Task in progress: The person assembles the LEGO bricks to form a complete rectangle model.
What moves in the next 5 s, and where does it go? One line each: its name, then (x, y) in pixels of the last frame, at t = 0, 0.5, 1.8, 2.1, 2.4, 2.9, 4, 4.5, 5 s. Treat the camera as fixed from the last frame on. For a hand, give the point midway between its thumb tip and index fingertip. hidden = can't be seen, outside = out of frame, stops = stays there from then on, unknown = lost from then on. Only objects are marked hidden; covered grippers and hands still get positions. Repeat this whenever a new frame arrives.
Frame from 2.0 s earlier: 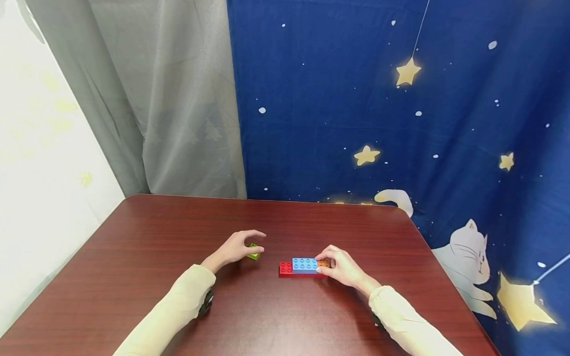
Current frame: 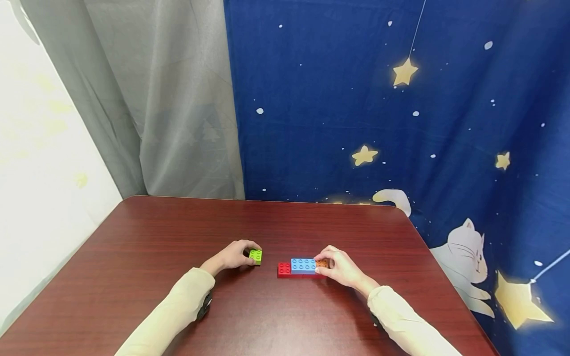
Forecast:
lime green square brick: (256, 256) (261, 260) (275, 265) (280, 264) (283, 262) stops
left hand: (253, 257) (258, 261) (274, 268) (279, 266) (282, 265) stops

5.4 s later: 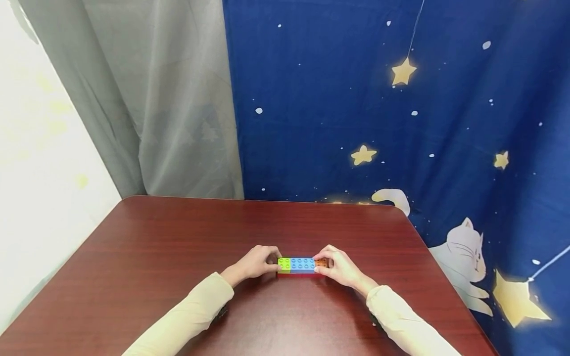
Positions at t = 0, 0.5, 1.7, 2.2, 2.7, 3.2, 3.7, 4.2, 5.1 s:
lime green square brick: (284, 265) (284, 265) (284, 265) (284, 265) (284, 266) (284, 262) (284, 257) (283, 255) (282, 247)
red, blue and orange brick assembly: (303, 268) (303, 268) (303, 268) (303, 268) (303, 267) (303, 265) (302, 261) (302, 259) (300, 253)
left hand: (276, 266) (276, 266) (276, 266) (275, 266) (276, 266) (276, 262) (277, 255) (278, 260) (275, 251)
right hand: (309, 266) (309, 266) (319, 267) (319, 267) (319, 266) (316, 263) (316, 256) (313, 254) (308, 253)

